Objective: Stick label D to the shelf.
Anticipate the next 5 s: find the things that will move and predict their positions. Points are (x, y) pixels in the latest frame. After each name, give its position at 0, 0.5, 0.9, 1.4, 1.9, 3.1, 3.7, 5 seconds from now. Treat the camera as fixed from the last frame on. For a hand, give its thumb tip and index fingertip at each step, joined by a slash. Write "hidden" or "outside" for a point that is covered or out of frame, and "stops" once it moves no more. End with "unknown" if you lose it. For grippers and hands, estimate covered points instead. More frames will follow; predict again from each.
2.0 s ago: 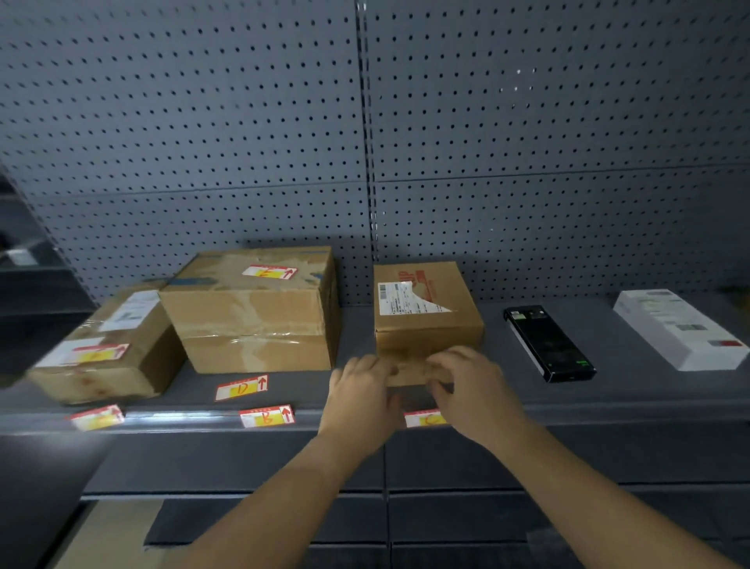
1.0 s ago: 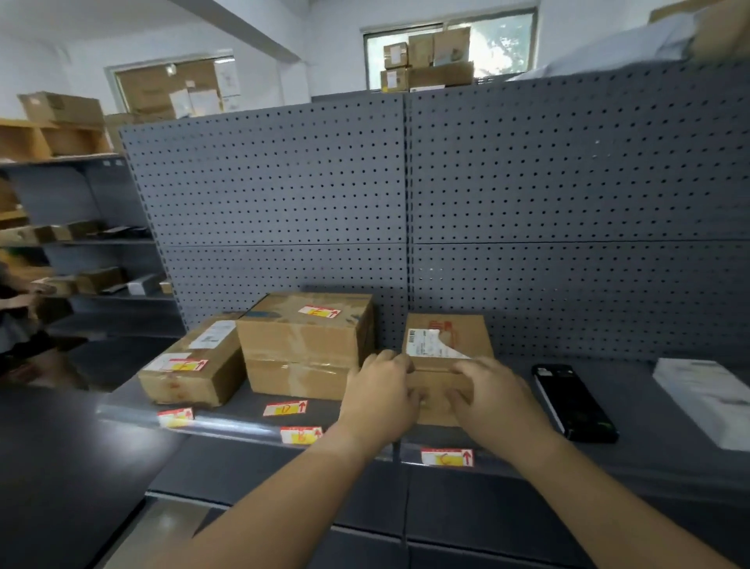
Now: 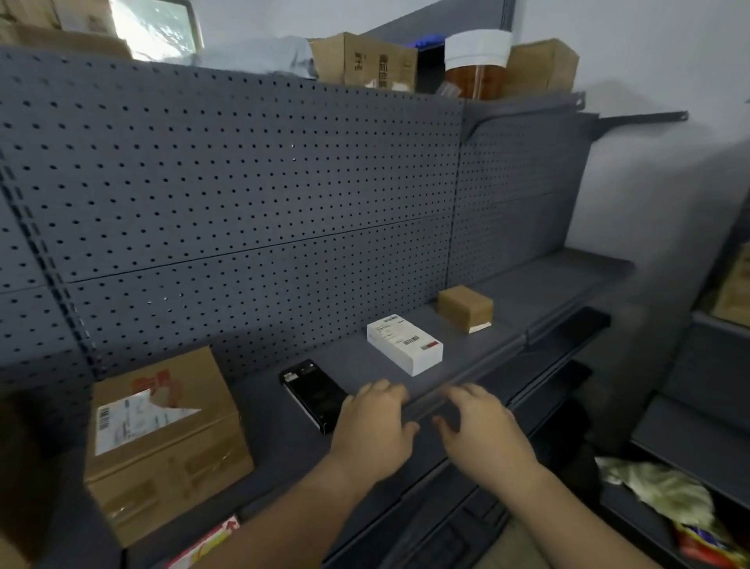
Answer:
left hand: (417, 417)/(409, 394) (337, 433)/(327, 422) (203, 567)/(177, 552) outside outside outside outside outside/(268, 546)
right hand: (437, 417)/(434, 394) (366, 411)/(358, 386) (240, 523)/(227, 488) outside outside outside outside outside

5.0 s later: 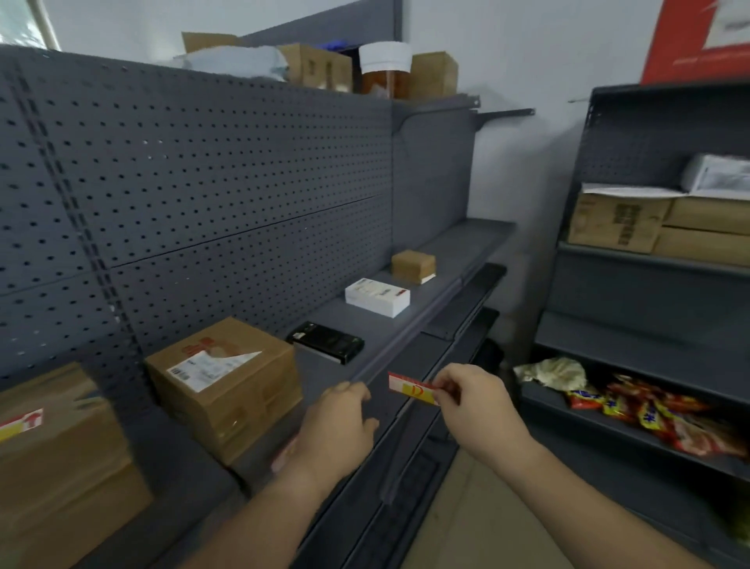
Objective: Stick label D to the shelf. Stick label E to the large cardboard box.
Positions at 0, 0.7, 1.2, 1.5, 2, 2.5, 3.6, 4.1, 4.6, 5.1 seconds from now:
red and yellow label D: (414, 389) (440, 322) (392, 326) (382, 333) (382, 339) (380, 346) (373, 366) stops
left hand: (378, 411)/(371, 392) (418, 355)/(410, 348) (374, 360)/(372, 356) (373, 372)/(371, 362) (364, 388)/(365, 371) (368, 380)/(368, 376) (370, 361)/(356, 351) (335, 355)/(308, 347) (302, 519)/(241, 537) unknown
right hand: (437, 390)/(432, 394) (455, 320)/(454, 322) (406, 321)/(405, 322) (393, 327)/(393, 327) (392, 332)/(391, 332) (389, 337)/(388, 337) (377, 341)/(365, 336) (347, 339)/(324, 337) (314, 466)/(262, 463) outside

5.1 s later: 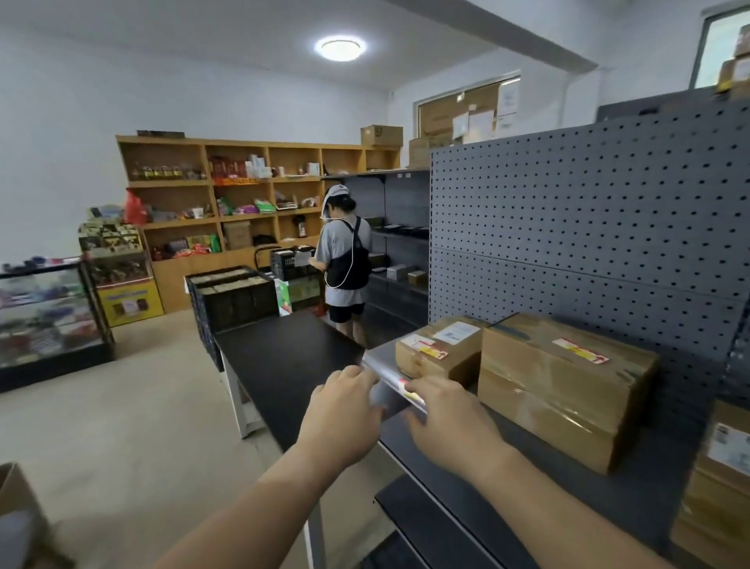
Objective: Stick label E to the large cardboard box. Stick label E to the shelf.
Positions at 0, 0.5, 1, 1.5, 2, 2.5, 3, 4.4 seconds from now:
red and yellow label E: (580, 351) (580, 351) (580, 351) (582, 353) (581, 354) (610, 343) outside hidden
left hand: (381, 399)/(381, 377) (431, 354)/(434, 341) (537, 342)/(542, 337) (562, 334)/(566, 334) (562, 341)/(572, 334) (592, 341)/(606, 324) outside unknown
right hand: (403, 407)/(400, 379) (455, 350)/(459, 334) (551, 350)/(561, 332) (586, 346)/(598, 349) (587, 352)/(596, 347) (631, 350)/(627, 347) outside unknown

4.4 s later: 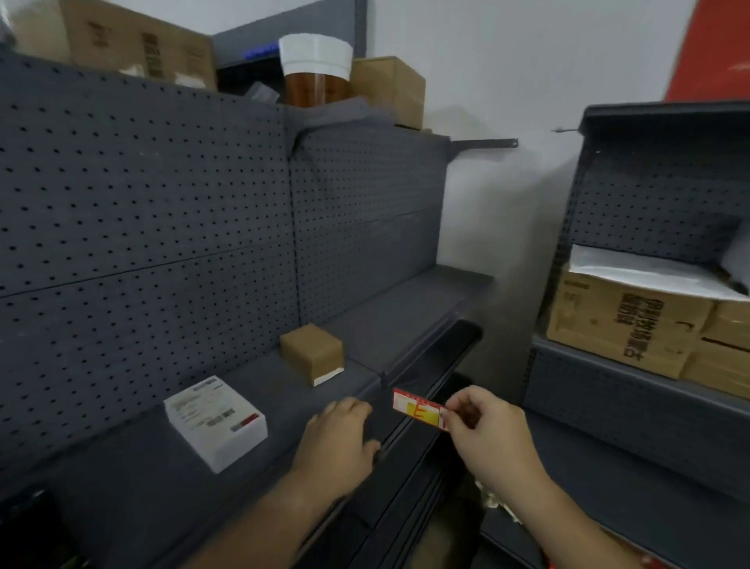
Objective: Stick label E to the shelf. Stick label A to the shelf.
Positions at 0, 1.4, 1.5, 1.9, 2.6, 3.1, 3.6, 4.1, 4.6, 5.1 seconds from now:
red and yellow label E: (421, 409) (285, 444) (283, 446) (278, 447) (267, 482) stops
left hand: (381, 434)/(375, 401) (256, 538)/(258, 486) (251, 529)/(256, 485) (249, 526)/(257, 487) (251, 506)/(252, 480) (261, 484)/(256, 467) (208, 408)/(186, 390) outside unknown
right hand: (445, 414)/(446, 419) (309, 425)/(308, 422) (308, 428)/(306, 424) (302, 432)/(302, 426) (290, 449)/(288, 454) (284, 448)/(277, 438) (246, 387)/(232, 364) outside unknown

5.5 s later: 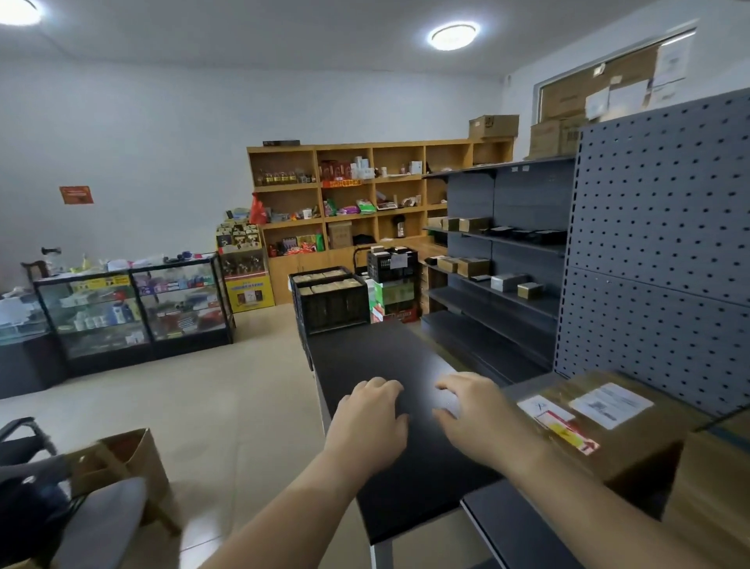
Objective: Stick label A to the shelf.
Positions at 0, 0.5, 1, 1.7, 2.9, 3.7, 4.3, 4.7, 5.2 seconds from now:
left hand: (409, 412)/(403, 388) (509, 379)/(517, 365) (556, 408)/(573, 403) (555, 406)/(567, 402) unknown
right hand: (437, 406)/(434, 377) (532, 380)/(541, 368) (573, 420)/(585, 411) (577, 422)/(578, 420) unknown

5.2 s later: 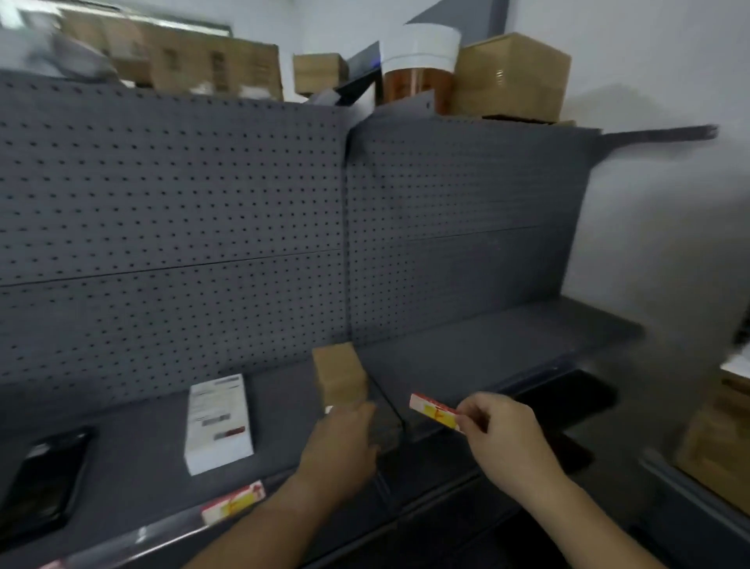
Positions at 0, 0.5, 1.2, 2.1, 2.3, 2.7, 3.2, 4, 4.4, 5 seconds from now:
red and yellow label F: (436, 412) (375, 405) (375, 423) (369, 441) (370, 442) (373, 439) (375, 443) (372, 445) stops
left hand: (376, 441)/(379, 414) (336, 451)/(341, 432) (340, 488)/(345, 453) (345, 469)/(349, 460) (346, 463)/(349, 459) (352, 472)/(347, 446) (353, 457)/(353, 452) (348, 455)/(351, 451) (350, 457)/(352, 451) (312, 474)/(315, 461)
right hand: (459, 416)/(457, 423) (398, 407)/(396, 413) (391, 422)/(389, 422) (382, 429)/(378, 430) (384, 435)/(376, 424) (390, 440)/(384, 421) (389, 439)/(391, 437) (386, 436)/(385, 438) (387, 436)/(386, 438) (349, 447)/(349, 437)

